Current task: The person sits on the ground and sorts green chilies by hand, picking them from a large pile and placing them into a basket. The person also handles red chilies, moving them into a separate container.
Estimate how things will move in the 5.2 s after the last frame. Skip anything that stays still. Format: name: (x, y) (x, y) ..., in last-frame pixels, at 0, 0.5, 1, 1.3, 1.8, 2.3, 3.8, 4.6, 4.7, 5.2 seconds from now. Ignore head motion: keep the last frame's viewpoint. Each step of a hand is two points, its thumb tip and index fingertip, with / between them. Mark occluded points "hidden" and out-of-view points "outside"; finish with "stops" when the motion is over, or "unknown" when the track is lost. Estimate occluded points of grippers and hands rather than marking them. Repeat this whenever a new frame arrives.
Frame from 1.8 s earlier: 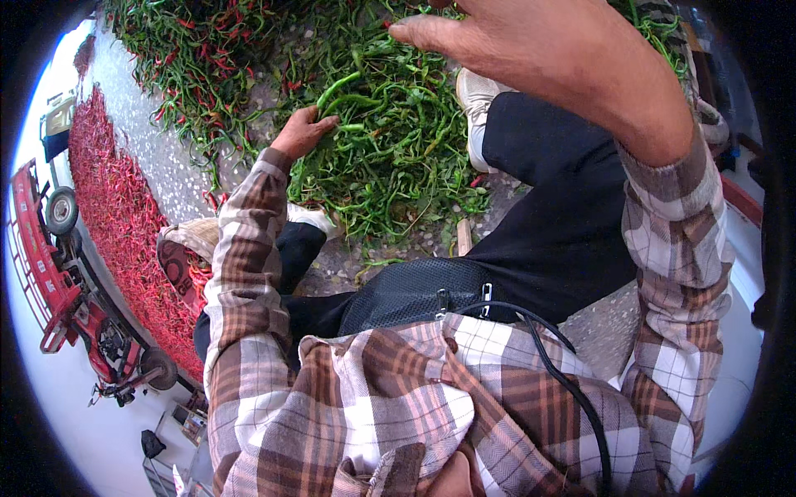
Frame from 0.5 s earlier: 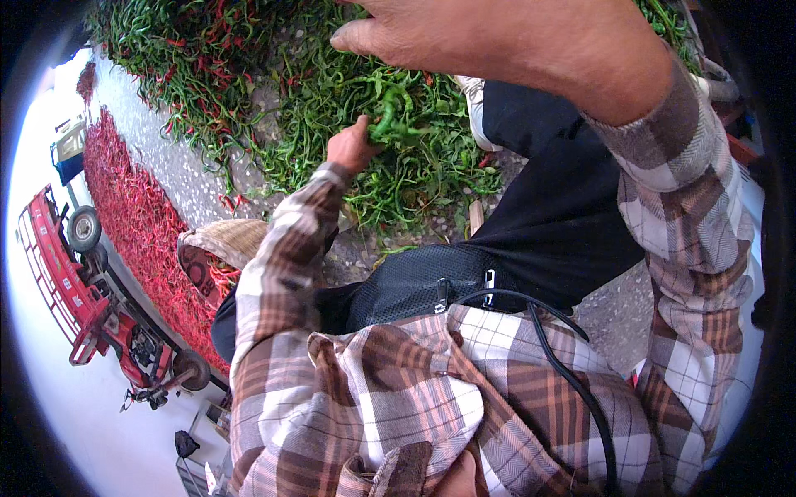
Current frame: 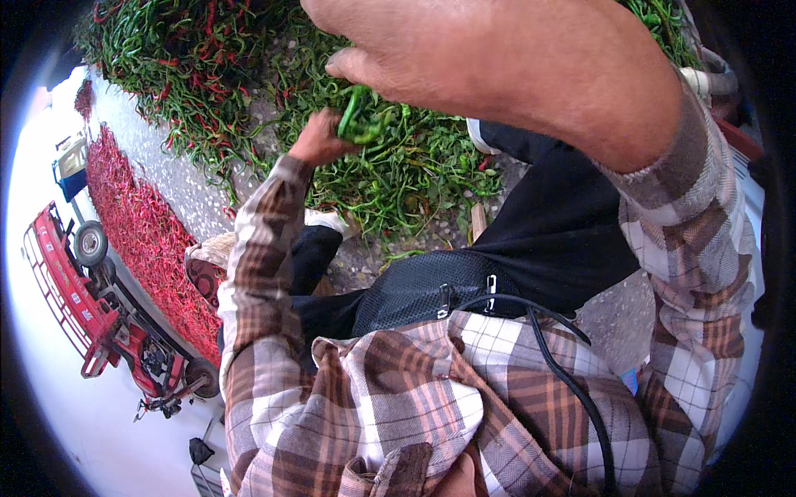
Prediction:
bunch of green chilies: (357, 118) (344, 92) (266, 177) (269, 213) (266, 218) (246, 219) hidden hidden hidden hidden
left hand: (355, 149)/(356, 127) (349, 106)/(338, 85) (283, 209)/(290, 169) (305, 247)/(302, 194) (288, 232)/(287, 190) (244, 225)/(245, 183) (326, 195)/(279, 154) (372, 148)/(357, 152) (369, 150)/(355, 152) (405, 93)/(370, 93)
right hand: (370, 80)/(397, 56) (382, 65)/(398, 51) (337, 139)/(347, 105) (290, 241)/(286, 224) (295, 201)/(319, 192) (324, 114)/(316, 63) unknown

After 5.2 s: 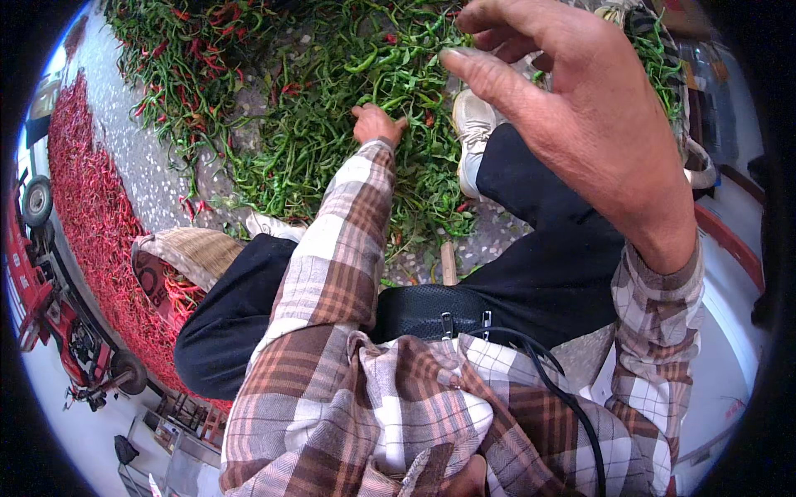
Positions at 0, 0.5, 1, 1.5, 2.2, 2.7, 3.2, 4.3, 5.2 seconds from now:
bunch of green chilies: hidden (336, 148) (289, 208) (288, 226) (234, 248) (210, 253) (204, 304) (235, 240) (575, 47)
leafy chili stem: hidden hidden (314, 221) (374, 71) hidden hidden hidden hidden hidden
left hand: (401, 120)/(366, 111) (335, 156)/(338, 152) (308, 228)/(309, 186) (310, 231)/(307, 194) (233, 248)/(242, 195) (180, 230)/(189, 193) (182, 297)/(203, 259) (241, 219)/(245, 211) (324, 204)/(293, 142)
right hand: (455, 53)/(490, 29) (452, 91)/(504, 81) (334, 224)/(311, 138) (339, 91)/(341, 80) (338, 99)/(329, 89) (314, 296)/(336, 281) (266, 232)/(240, 192) (382, 63)/(371, 44) (584, 7)/outside

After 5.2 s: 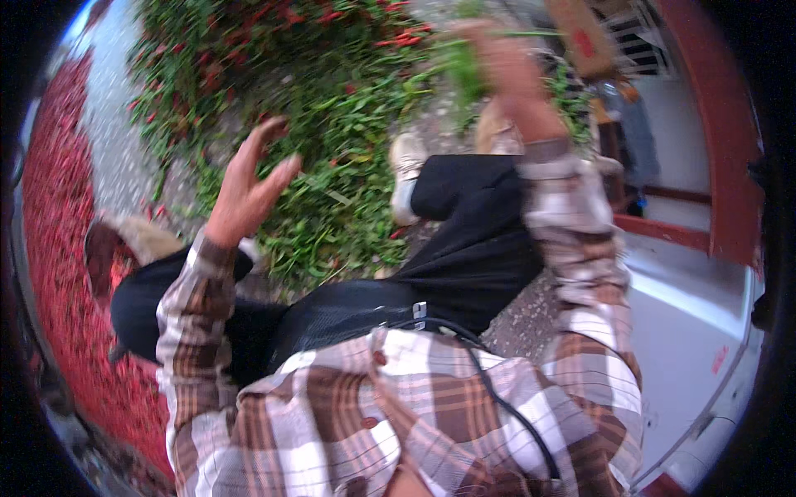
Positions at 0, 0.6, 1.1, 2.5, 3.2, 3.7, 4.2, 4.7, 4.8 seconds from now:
bunch of green chilies: hidden hidden (262, 157) (213, 147) (210, 137) (163, 131) (206, 106) (133, 138) (181, 137)
left hand: (291, 159)/(278, 120) (247, 179)/(236, 177) (258, 173)/(259, 169) (227, 149)/(233, 141) (213, 117)/(235, 111) (160, 108)/(170, 98) (214, 98)/(219, 105) (147, 116)/(158, 123) (201, 129)/(207, 127)
right hand: (469, 41)/(461, 32) (442, 66)/(435, 42) (328, 124)/(337, 105) (313, 119)/(321, 91) (242, 179)/(233, 155) (239, 115)/(250, 123) (247, 116)/(239, 107) (240, 88)/(245, 94) (232, 66)/(230, 77)

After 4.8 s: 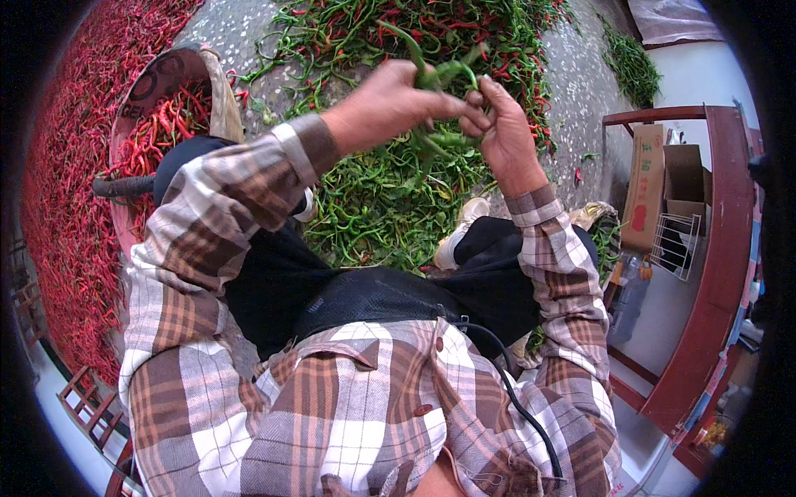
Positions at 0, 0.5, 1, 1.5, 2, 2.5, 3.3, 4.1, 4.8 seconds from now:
bunch of green chilies: (433, 89) (391, 87) (356, 37) (322, 25) (313, 70) (319, 61) (351, 76) (426, 99) (409, 145)
small bunch of green chilies with leaves: hidden hidden hidden hidden hidden (413, 147) (498, 126) hidden hidden
left hand: (461, 107)/(454, 105) (430, 82)/(419, 79) (386, 41)/(372, 41) (372, 16)/(353, 16) outside/(351, 6) outside/(341, 14) (373, 22)/(359, 42) (457, 117)/(451, 113) (420, 164)/(431, 131)
right hand: (485, 80)/(475, 84) (493, 111)/(493, 108) (416, 178)/(425, 175) (421, 155)/(431, 147) (374, 148)/(387, 139) (411, 158)/(414, 166) (498, 136)/(492, 137) (425, 141)/(443, 113) (493, 116)/(475, 108)

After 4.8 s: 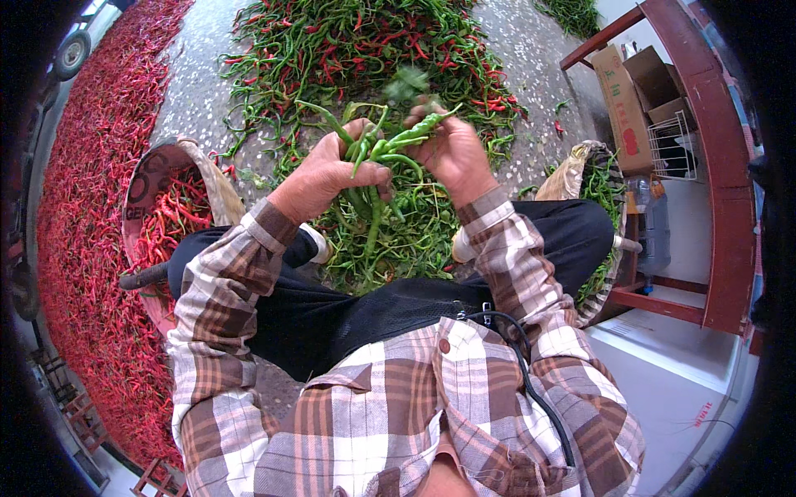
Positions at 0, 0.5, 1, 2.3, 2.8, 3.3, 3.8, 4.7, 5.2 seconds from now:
bunch of green chilies: (369, 159) (340, 151) (316, 124) (374, 108) (450, 148) (468, 169) (518, 157) hidden hidden
left hand: (383, 172)/(386, 140) (352, 137)/(355, 140) (304, 83)/(308, 100) (385, 112)/(389, 94) (456, 165)/(457, 126) (454, 117)/(467, 119) (404, 85)/(411, 100) (378, 222)/(372, 215) (369, 201)/(360, 187)
right hand: (442, 103)/(423, 103) (506, 81)/(518, 74) (390, 184)/(374, 180) (380, 129)/(365, 116) (421, 207)/(411, 158) (438, 209)/(433, 175) (515, 176)/(522, 158) (497, 137)/(504, 132) (503, 138)/(519, 136)

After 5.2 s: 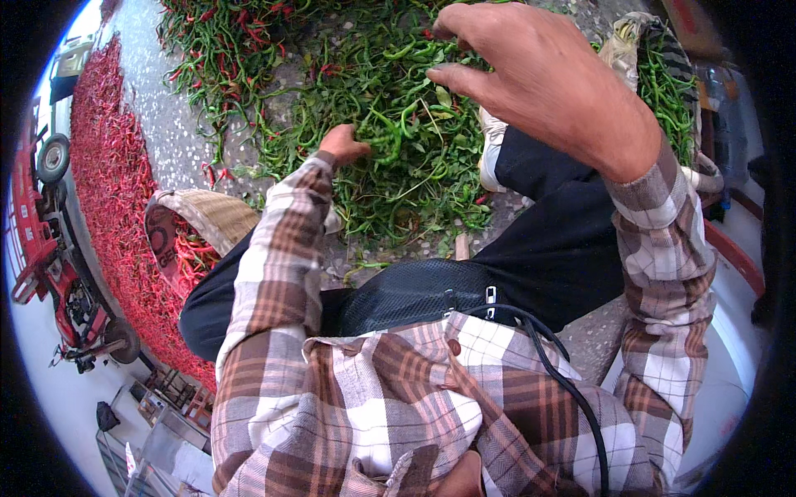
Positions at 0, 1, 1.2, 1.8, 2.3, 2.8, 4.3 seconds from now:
bunch of long green chilies: (386, 134) outside (284, 3) (285, 109) (538, 20) (611, 19) (623, 58)
green chili: hidden hidden hidden hidden hidden (423, 89) (395, 53)
left hand: (367, 147)/(355, 132) (219, 106)/(246, 90) (213, 110)/(256, 93) (236, 81)/(274, 28) (450, 131)/(455, 121) (428, 98)/(414, 98) (409, 54)/(414, 63)
right hand: (455, 68)/(490, 52) outside/(286, 7) (254, 15)/(276, 38) (258, 129)/(266, 112) outside outside outside/(602, 4)

